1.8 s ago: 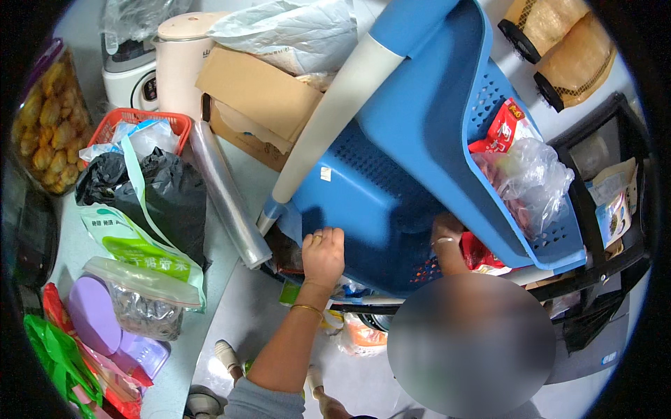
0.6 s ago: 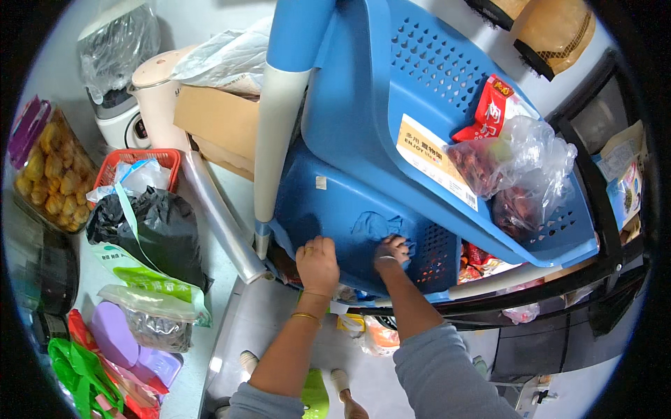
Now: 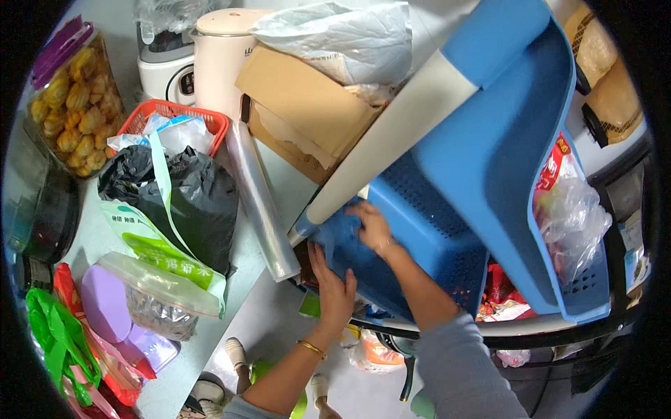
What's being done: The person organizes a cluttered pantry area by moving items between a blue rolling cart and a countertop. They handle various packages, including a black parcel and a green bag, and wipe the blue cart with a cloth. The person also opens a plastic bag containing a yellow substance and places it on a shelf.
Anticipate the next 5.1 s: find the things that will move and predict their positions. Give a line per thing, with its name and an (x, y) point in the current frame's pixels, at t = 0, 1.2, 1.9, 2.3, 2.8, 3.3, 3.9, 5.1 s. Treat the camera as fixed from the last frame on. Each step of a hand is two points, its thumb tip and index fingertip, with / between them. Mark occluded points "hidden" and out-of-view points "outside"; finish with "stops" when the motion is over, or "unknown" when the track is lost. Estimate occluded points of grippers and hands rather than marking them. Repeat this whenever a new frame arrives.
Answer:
blue cleaning cloth: (340, 233) (373, 248) (412, 219) (354, 258) (431, 277) (382, 265) (367, 255) (386, 222)
small white paper scrap: (363, 192) hidden hidden hidden hidden (363, 305) (348, 295) hidden
left hand: (352, 274)/(320, 245) (330, 297)/(322, 279) (350, 277)/(351, 277) (349, 278)/(350, 270) (352, 281)/(361, 291) (356, 274)/(379, 287) (321, 258)/(369, 275) (347, 275)/(350, 282)
right hand: (363, 227)/(355, 212) (364, 285)/(365, 281) (408, 227)/(413, 214) (364, 270)/(345, 265) (430, 289)/(425, 279) (383, 275)/(376, 257) (377, 270)/(357, 254) (381, 222)/(388, 214)

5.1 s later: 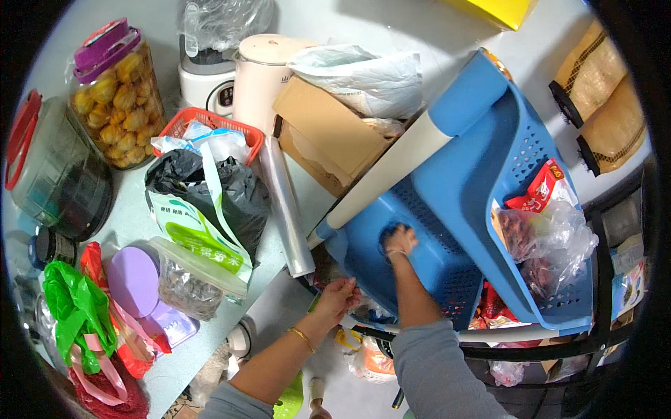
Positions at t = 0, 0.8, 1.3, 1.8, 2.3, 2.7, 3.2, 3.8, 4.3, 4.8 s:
blue cleaning cloth: (392, 235) (404, 258) (399, 338) (380, 323) (386, 346) (356, 298) outside (110, 215) (121, 217) (121, 217)
green and white food pouch: (199, 233) (199, 233) (199, 233) (199, 233) (199, 233) (199, 233) (199, 233) (199, 233) (216, 234) (230, 346)
left hand: (352, 278)/(355, 285) (349, 277)/(351, 286) (358, 272)/(357, 283) (355, 270)/(350, 282) (356, 272)/(351, 284) (336, 296)/(345, 305) (245, 397)/(260, 386) (116, 212)/(121, 231) (198, 251)/(185, 231) (176, 321)/(154, 318)
right hand: (388, 235)/(395, 227) (427, 265)/(422, 254) (410, 331)/(406, 332) (405, 308)/(401, 306) (395, 334)/(401, 325) (361, 308)/(366, 293) (261, 400)/(249, 382) (225, 299)/(247, 271) (242, 272)/(260, 258) (260, 322)/(261, 279)

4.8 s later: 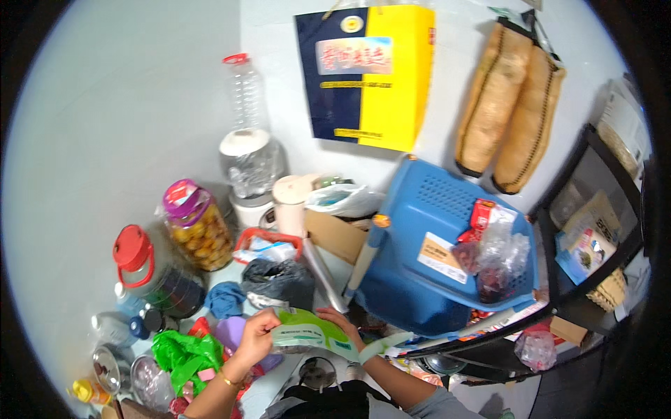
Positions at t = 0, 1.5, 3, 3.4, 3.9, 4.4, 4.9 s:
green and white food pouch: (312, 333) (444, 184) (454, 189) (456, 195) stops
black plastic parcel: (278, 283) (278, 283) (278, 283) (279, 288) (280, 304) (502, 230) (529, 245)
left hand: (288, 330)/(279, 330) (251, 347)/(258, 349) (225, 368)/(232, 361) (223, 376)/(219, 364) (205, 359)/(204, 350) (299, 322)/(301, 305) (416, 215)/(423, 202)
right hand: (323, 336)/(321, 315) (454, 205)/(456, 205) (441, 236)/(449, 215) (291, 291)/(295, 253) (300, 311)/(298, 305) (540, 255)/(543, 240) (560, 256)/(560, 252)

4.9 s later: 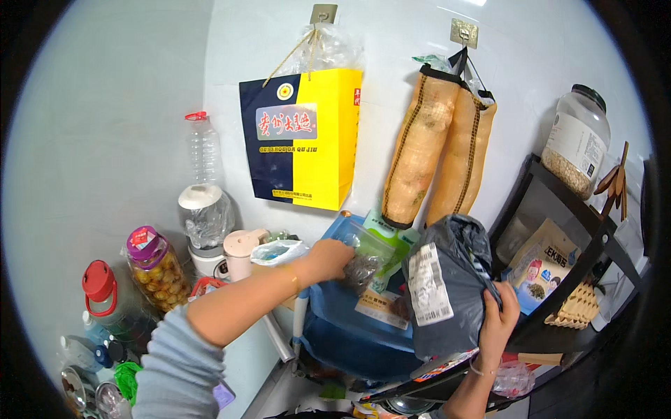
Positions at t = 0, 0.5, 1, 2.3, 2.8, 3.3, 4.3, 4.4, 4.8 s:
green and white food pouch: (388, 246) (387, 255) (357, 288) (390, 266) (391, 270) (373, 265) stops
clear zip bag of dark dried food: (364, 262) (362, 264) hidden (357, 280) (358, 294) (341, 293) stops
black plastic parcel: (449, 288) (448, 302) (433, 277) (342, 308) hidden hidden hidden hidden hidden
left hand: (343, 267)/(350, 254) (366, 228)/(370, 221) (337, 255)/(339, 255) (359, 255)/(361, 235) (273, 378)/(275, 372) (208, 408)/(210, 403) (187, 411)/(190, 414) (193, 409)/(198, 409) (224, 396)/(222, 376)
right hand: (490, 294)/(491, 290) (482, 311)/(486, 309) (461, 282)/(462, 277) (368, 330)/(390, 323) (380, 308)/(386, 294) (374, 299)/(379, 290) (292, 389)/(291, 385) (293, 393)/(292, 388) (239, 409)/(235, 397)

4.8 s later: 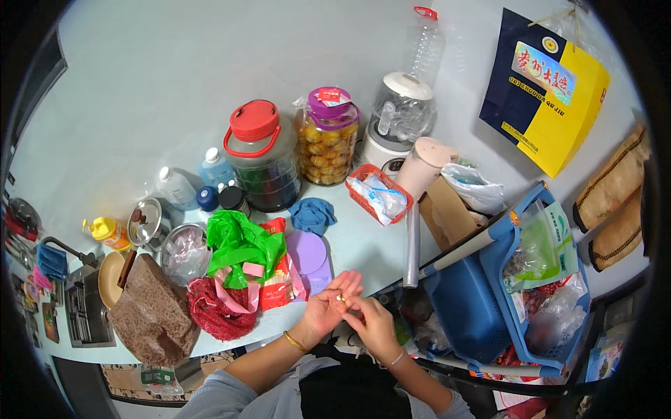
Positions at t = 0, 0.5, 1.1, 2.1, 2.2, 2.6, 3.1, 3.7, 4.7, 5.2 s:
left hand: (337, 293)/(347, 272) (339, 300)/(358, 282) (301, 328)/(322, 317) (171, 373)/(168, 366) (164, 365)/(167, 362) (171, 370)/(175, 371) (181, 385)/(174, 373) (279, 361)/(273, 340) (342, 321)/(354, 306) (342, 353)/(353, 344)
right hand: (349, 315)/(354, 302) (345, 315)/(346, 310) (314, 353)/(316, 345) (218, 367)/(211, 359) (232, 365)/(225, 357) (275, 363)/(272, 354) (355, 317)/(366, 304) (362, 295)/(375, 274) (401, 364)/(419, 357) (420, 313)/(414, 310)

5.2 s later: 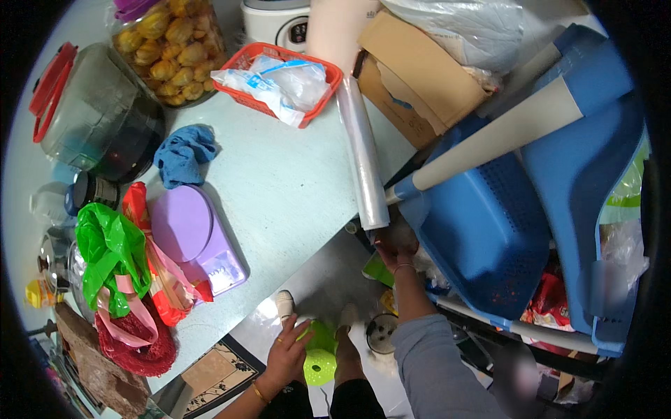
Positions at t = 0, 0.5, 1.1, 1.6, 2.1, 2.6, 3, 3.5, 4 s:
red plastic basket with a small card: (386, 239) (363, 286) (382, 296) (347, 267) (317, 237) (268, 247) (245, 262) (267, 259) (320, 237)
clear plastic bag of tan dried food: (396, 233) (377, 298) (315, 319) (222, 285) (162, 206) (174, 189) stops
left hand: (302, 347)/(311, 331) (366, 342)/(381, 321) (266, 327)/(267, 313) (191, 294)/(227, 277) (122, 217)/(112, 192) (280, 312)/(299, 283) (260, 299)/(273, 273) (260, 300)/(255, 284) (244, 297)/(244, 281)
right hand: (396, 235)/(387, 232) (395, 317)/(401, 294) (401, 340)/(413, 315) (385, 324)/(393, 298) (361, 308)/(376, 276) (325, 329)/(347, 282) (304, 339)/(322, 290) (316, 332)/(330, 290) (340, 302)/(349, 276)

